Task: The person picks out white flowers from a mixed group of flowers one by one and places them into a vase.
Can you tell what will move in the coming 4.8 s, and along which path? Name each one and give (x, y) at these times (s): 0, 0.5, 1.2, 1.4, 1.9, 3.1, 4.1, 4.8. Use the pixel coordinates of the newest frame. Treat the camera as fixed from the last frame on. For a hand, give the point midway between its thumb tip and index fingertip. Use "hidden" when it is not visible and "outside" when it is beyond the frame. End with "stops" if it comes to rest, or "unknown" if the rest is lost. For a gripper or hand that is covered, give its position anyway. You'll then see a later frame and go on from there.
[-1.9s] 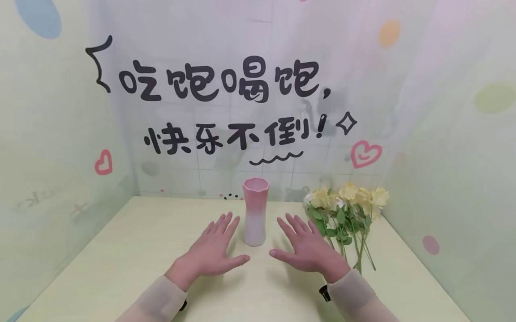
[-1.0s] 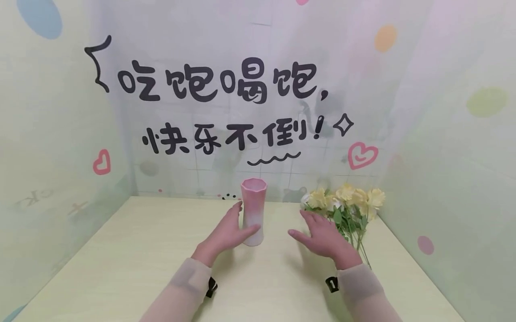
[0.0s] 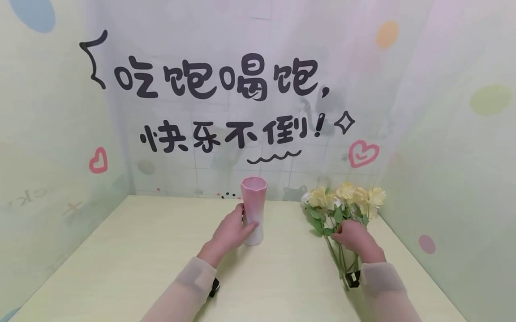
white rose with leafy stem: (320, 227) (321, 228) (315, 227) (315, 224) (314, 211) (311, 191) (307, 151) (319, 124)
right hand: (330, 238) (324, 247) (315, 244) (314, 239) (309, 229) (301, 214) (292, 178) (286, 151)

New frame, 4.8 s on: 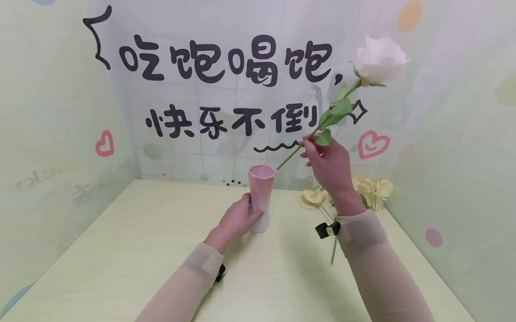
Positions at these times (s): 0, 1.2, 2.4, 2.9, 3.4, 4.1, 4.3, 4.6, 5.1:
white rose with leafy stem: (332, 115) (268, 145) (258, 158) stops
yellow flower with thin stem: (326, 210) (326, 210) (326, 210) (326, 210) (326, 210) (326, 210) (324, 212) (311, 211) (305, 213)
right hand: (297, 141) (257, 170) (280, 190) (296, 207) (319, 209) (336, 235) (335, 234) (314, 230) (325, 231)

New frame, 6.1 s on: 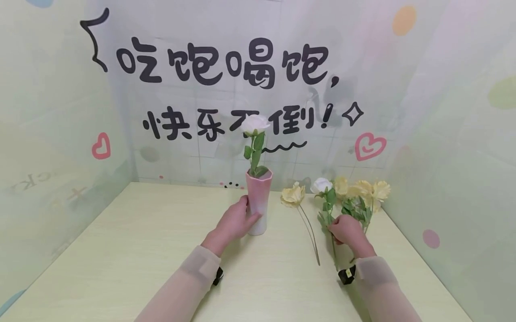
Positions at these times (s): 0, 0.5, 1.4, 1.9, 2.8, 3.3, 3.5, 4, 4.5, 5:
white rose with leafy stem: (329, 218) (325, 207) (322, 193) (323, 186) (315, 179) (313, 145) (313, 135) (302, 137) (283, 145) (269, 151)
yellow flower with thin stem: (350, 205) (346, 212) (341, 212) stops
right hand: (324, 231) (320, 219) (316, 207) (316, 202) (306, 194) (300, 163) (298, 152) (286, 150) (270, 158) (260, 166)

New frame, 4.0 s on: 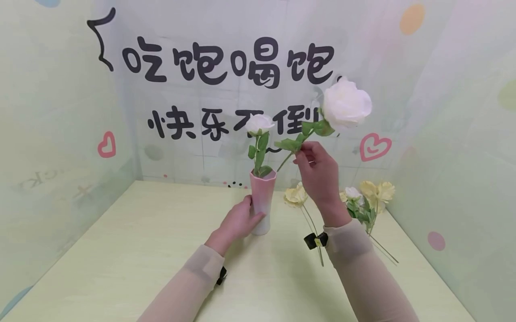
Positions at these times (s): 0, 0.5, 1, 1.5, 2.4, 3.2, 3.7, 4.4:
white rose with leafy stem: (307, 137) (287, 145) (274, 151) (270, 170) stops
right hand: (291, 150) (275, 158) (264, 165) (267, 171) (295, 202) (339, 212) (359, 227) (361, 226)

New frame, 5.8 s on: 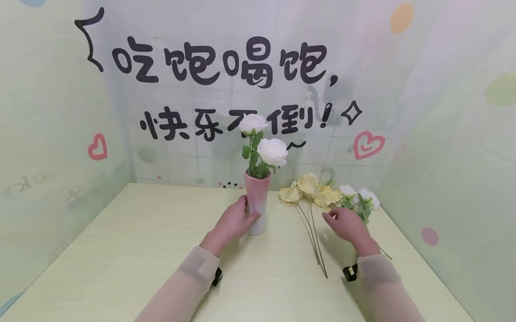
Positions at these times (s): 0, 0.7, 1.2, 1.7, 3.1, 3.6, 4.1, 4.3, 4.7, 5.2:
white rose with leafy stem: (364, 220) (364, 220) (362, 228) hidden (351, 182) (342, 168) (317, 143) (324, 122) (315, 118) (263, 144)
right hand: (319, 219) (356, 231) (348, 229) unknown

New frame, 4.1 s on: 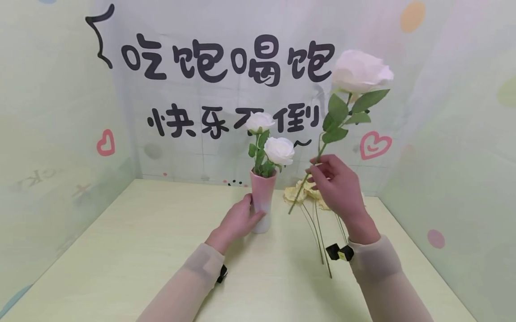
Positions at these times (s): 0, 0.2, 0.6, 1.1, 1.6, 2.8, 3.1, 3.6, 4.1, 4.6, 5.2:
white rose with leafy stem: (325, 141) (333, 121) (323, 116) (270, 142) (261, 162) stops
right hand: (303, 167) (298, 154) (282, 148) (258, 164) (257, 168) (283, 189) (292, 206) (313, 211) (348, 220) (356, 232) (353, 223)

